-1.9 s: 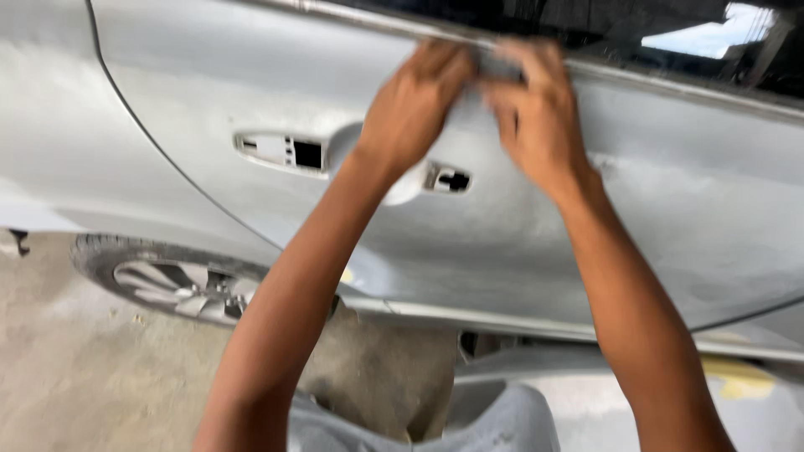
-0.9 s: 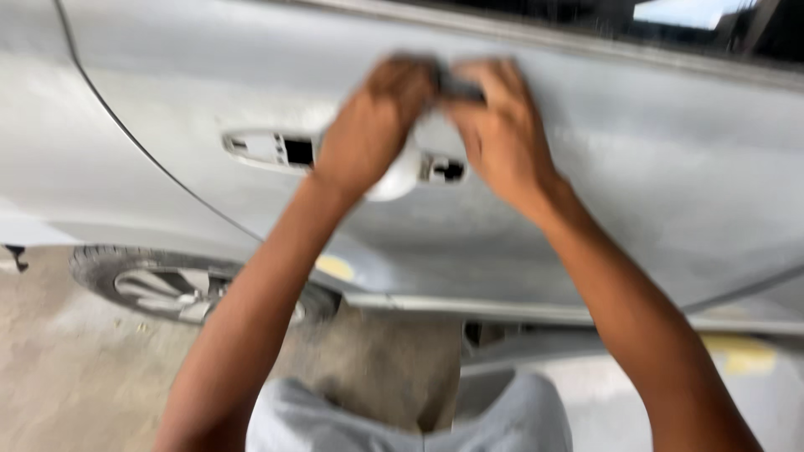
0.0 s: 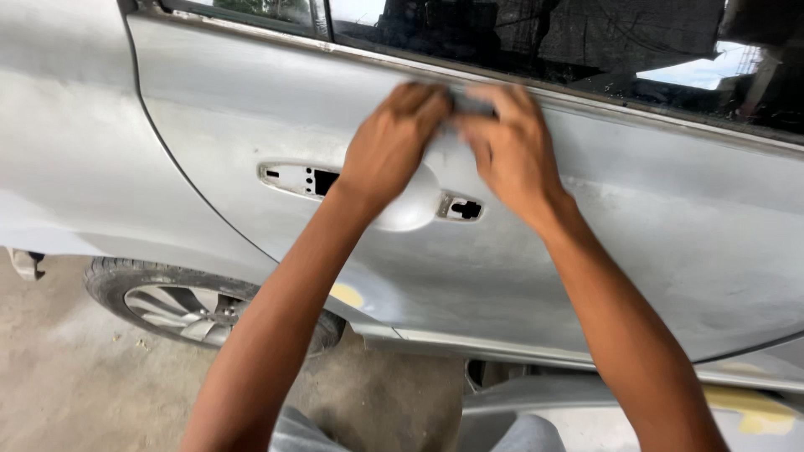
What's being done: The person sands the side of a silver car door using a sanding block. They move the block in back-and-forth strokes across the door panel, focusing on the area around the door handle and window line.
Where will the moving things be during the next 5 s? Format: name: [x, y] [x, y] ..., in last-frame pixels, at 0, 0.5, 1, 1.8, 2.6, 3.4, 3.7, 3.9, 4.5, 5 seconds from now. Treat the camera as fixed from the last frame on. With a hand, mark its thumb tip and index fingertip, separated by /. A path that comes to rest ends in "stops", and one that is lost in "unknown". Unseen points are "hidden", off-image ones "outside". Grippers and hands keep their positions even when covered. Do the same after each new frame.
dark gray sanding block: [466, 103] [452, 115] [448, 121] [442, 131] [471, 139] [471, 111] [468, 123] [470, 94] [460, 147] [459, 153]
left hand: [435, 117]/[443, 104] [364, 212]/[362, 175] [345, 280]/[334, 242] [312, 337]/[296, 294] [415, 239]/[421, 199] [369, 102]/[378, 83] [371, 104]/[376, 88] [365, 107]/[373, 89] [344, 112]/[356, 89] [344, 113]/[352, 110]
right hand: [466, 143]/[448, 129] [455, 139]/[438, 116] unknown

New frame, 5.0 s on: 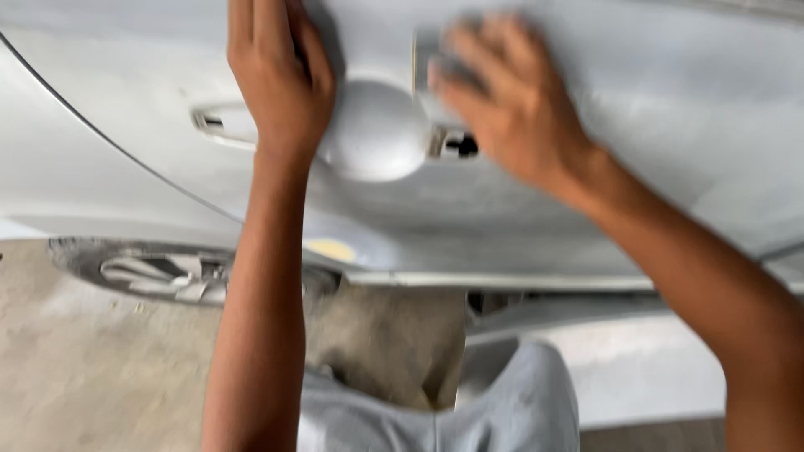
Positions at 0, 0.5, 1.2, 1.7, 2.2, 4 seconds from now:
dark gray sanding block: [450, 63] [490, 71] [576, 32] [515, 35] [485, 30] [377, 39]
left hand: [293, 19]/[302, 13] [276, 22]/[288, 16] [263, 28]/[287, 18] [268, 24]/[285, 14] [285, 26]/[299, 13] [248, 1]/[256, 35]
right hand: [472, 79]/[447, 71] [513, 90]/[501, 82] [534, 109]/[528, 99] [514, 63]/[505, 60] [504, 39]/[499, 26] [388, 71]/[379, 51]

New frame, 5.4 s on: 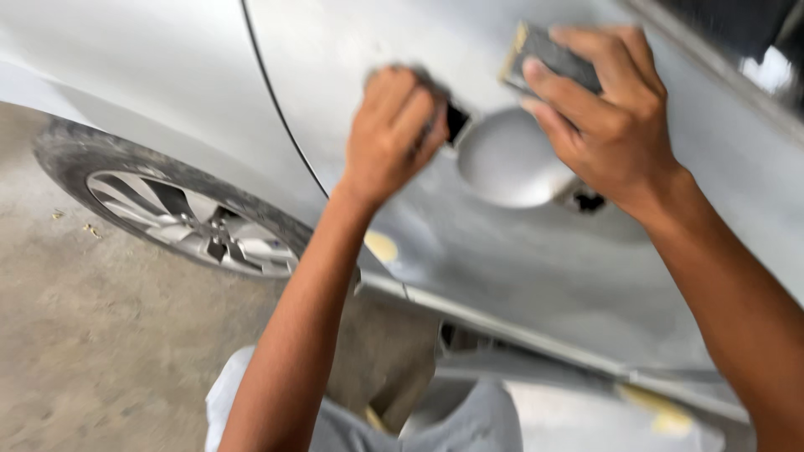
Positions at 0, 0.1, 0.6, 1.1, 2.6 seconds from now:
dark gray sanding block: [555, 65] [624, 28] [600, 56] [527, 57] [587, 0]
right hand: [547, 105]/[546, 84] [578, 61]/[587, 41] [542, 100]/[542, 83] [556, 90]/[554, 79] [511, 86]/[513, 67]

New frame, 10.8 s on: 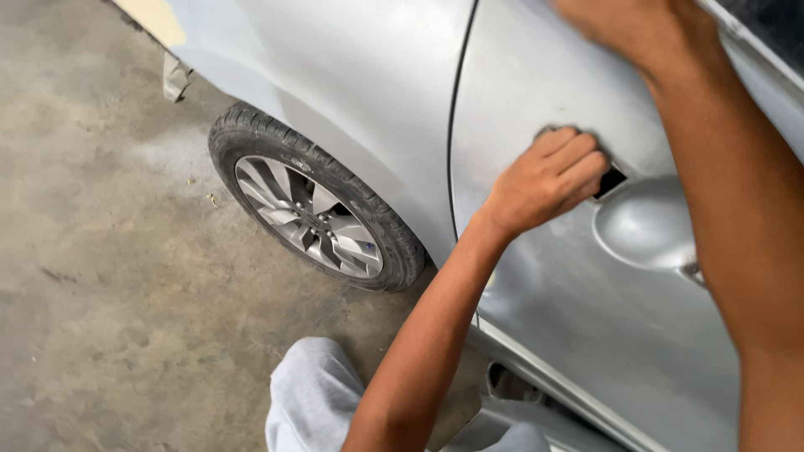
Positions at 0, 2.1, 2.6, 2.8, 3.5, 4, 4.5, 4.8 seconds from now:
dark gray sanding block: hidden hidden hidden hidden [786, 119] outside [749, 133] [619, 69]
left hand: [592, 169]/[589, 172] [594, 178]/[590, 173] [592, 170]/[588, 172] [593, 170]/[587, 173] [563, 201]/[533, 198] [448, 318]/[438, 319] [435, 326]/[428, 330] [434, 338]/[432, 331]

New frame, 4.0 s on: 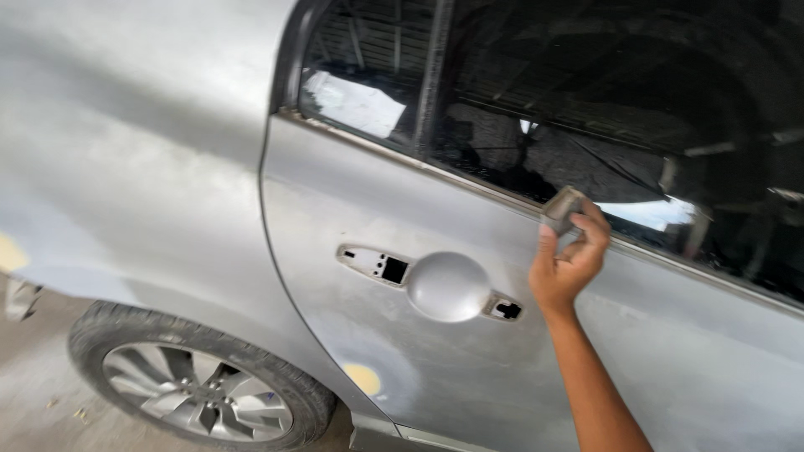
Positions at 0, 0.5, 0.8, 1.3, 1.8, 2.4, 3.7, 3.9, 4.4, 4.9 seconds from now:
dark gray sanding block: [564, 211] [482, 216] [389, 200] [344, 161] [330, 127] [328, 131] [324, 135] [326, 147] [318, 127] [320, 144]
left hand: [364, 441]/[354, 447] outside outside [362, 437]/[349, 407] [352, 420]/[347, 412] [313, 344]/[305, 314] [334, 359]/[330, 324] stops
right hand: [551, 232]/[584, 221] [467, 228]/[467, 210] [398, 210]/[391, 194] [342, 166]/[334, 148] [324, 155]/[317, 142] [321, 160]/[314, 145] [326, 155]/[316, 142] [330, 158]/[316, 145] [325, 151]/[315, 138] [332, 153]/[323, 140]

